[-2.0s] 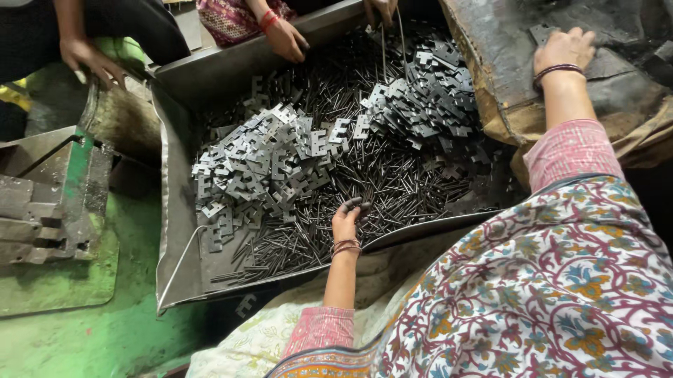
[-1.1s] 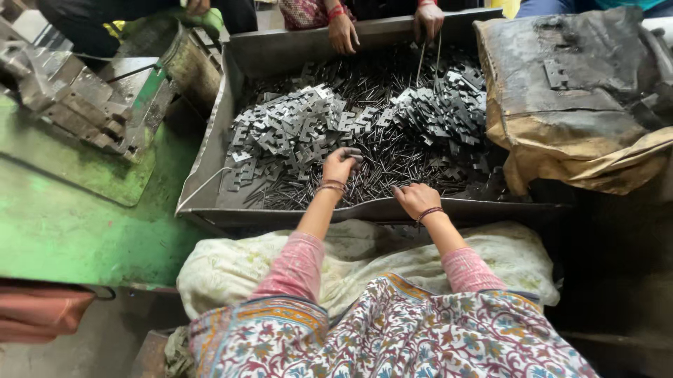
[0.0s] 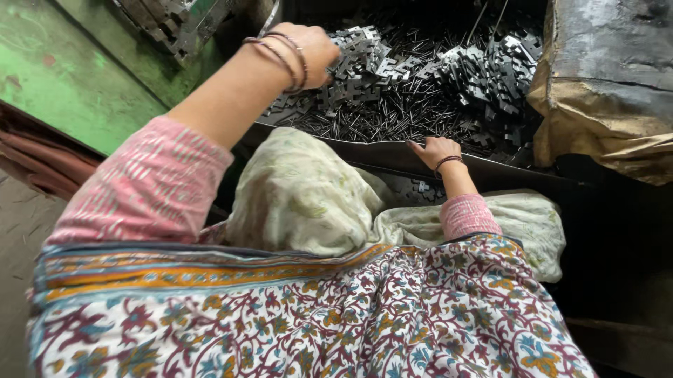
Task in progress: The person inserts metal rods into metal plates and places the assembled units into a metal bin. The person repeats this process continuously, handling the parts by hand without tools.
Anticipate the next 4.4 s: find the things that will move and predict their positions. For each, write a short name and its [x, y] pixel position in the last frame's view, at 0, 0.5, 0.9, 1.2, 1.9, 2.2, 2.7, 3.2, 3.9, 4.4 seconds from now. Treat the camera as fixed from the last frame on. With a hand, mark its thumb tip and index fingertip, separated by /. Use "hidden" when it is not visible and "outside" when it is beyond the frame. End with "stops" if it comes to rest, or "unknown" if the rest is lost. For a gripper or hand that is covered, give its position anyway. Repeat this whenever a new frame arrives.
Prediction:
thin metal rod: hidden hidden hidden hidden hidden hidden hidden [450, 121] [491, 116] [481, 113]
left hand: [321, 77]/[323, 67] [378, 82]/[382, 77] [378, 93]/[377, 91] [377, 96]/[378, 92] [394, 121]/[393, 118] [389, 123]/[385, 116] [397, 124]/[398, 114] [401, 123]/[403, 115] [403, 125]/[407, 119] [403, 127]/[405, 121]
right hand: [408, 141]/[430, 150] [412, 146]/[433, 152] [414, 145]/[433, 140] [414, 142]/[427, 135] [416, 126]/[407, 122] [415, 128]/[413, 123] [423, 115]/[427, 111] [453, 113]/[455, 111] [485, 122]/[496, 122] [480, 121]/[483, 123]

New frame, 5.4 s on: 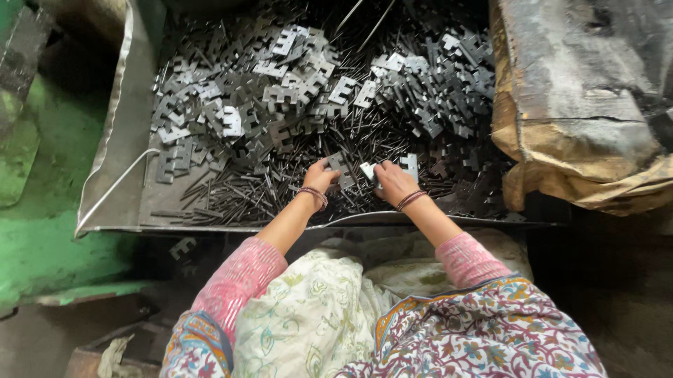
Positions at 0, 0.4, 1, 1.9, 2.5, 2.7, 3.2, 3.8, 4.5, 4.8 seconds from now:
notched metal hinge plate: [340, 170] [340, 170] [341, 170] [338, 163] [435, 98] [591, 51] hidden hidden hidden hidden
notched metal hinge plate: [370, 172] [367, 172] [375, 171] [345, 170] [437, 102] [594, 53] hidden hidden hidden hidden
notched metal hinge plate: [409, 166] [409, 166] [409, 166] [409, 166] [409, 166] [409, 166] [409, 166] [401, 158] stops
notched metal hinge plate: hidden hidden hidden hidden hidden hidden hidden hidden [287, 140] [319, 145]
left hand: [339, 171]/[341, 161] [336, 171]/[339, 161] [337, 170]/[341, 161] [339, 166]/[345, 159] [351, 163]/[358, 157] [350, 168]/[357, 162] [324, 162]/[326, 152] [274, 143]/[258, 124] [287, 144]/[281, 137] [317, 145]/[310, 138]
right hand: [377, 191]/[379, 174] [378, 188]/[374, 177] [374, 179]/[374, 166] [345, 180]/[344, 154] [442, 112]/[446, 94] [583, 58]/[583, 42] [536, 81]/[538, 67] [398, 159]/[403, 149] [396, 163]/[400, 139] [388, 163]/[387, 151]

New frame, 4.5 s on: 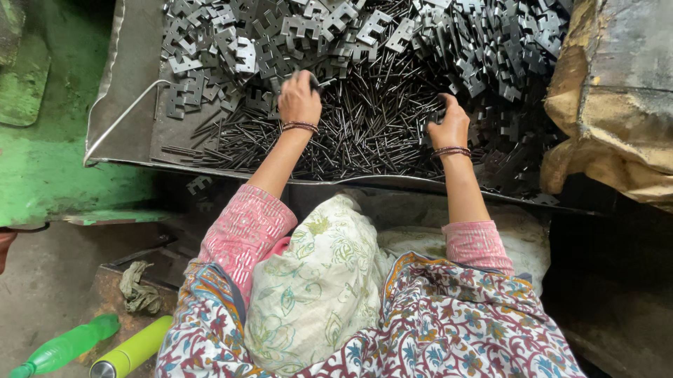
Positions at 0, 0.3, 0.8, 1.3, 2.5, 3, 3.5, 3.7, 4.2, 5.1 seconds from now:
notched metal hinge plate: [437, 117] [440, 122] [445, 131] [451, 141] [451, 141] [439, 133] [440, 136] [443, 135] [442, 134] [428, 134]
notched metal hinge plate: [314, 84] [349, 94] [383, 134] [380, 131] [379, 122] [385, 130] stops
left hand: [314, 89]/[309, 80] [347, 94]/[341, 84] [378, 130]/[377, 124] [375, 130]/[377, 119] stops
right hand: [433, 125]/[443, 98] [424, 124]/[425, 110] [416, 128]/[420, 122] [414, 134]/[419, 122] [390, 119]/[391, 111] [444, 138]/[449, 128] [453, 145]/[450, 127] [460, 137]/[456, 125] [455, 133]/[454, 118] [433, 135]/[428, 121]

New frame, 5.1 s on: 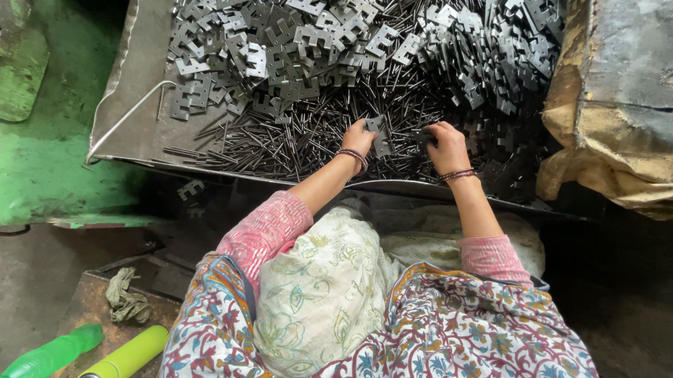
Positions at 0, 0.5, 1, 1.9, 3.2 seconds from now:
notched metal hinge plate: [423, 139] [408, 150] [405, 153] [385, 135] [435, 101]
notched metal hinge plate: [379, 135] [376, 134] [377, 135] [381, 134] [432, 97]
left hand: [375, 134]/[375, 127] [373, 133]/[374, 124] [374, 132]/[375, 125] [372, 119]/[378, 126] [379, 120]/[385, 123]
right hand: [427, 141]/[422, 127] [427, 153]/[422, 144] [419, 163]/[411, 150] [397, 148]/[394, 134] [439, 118]/[447, 96]

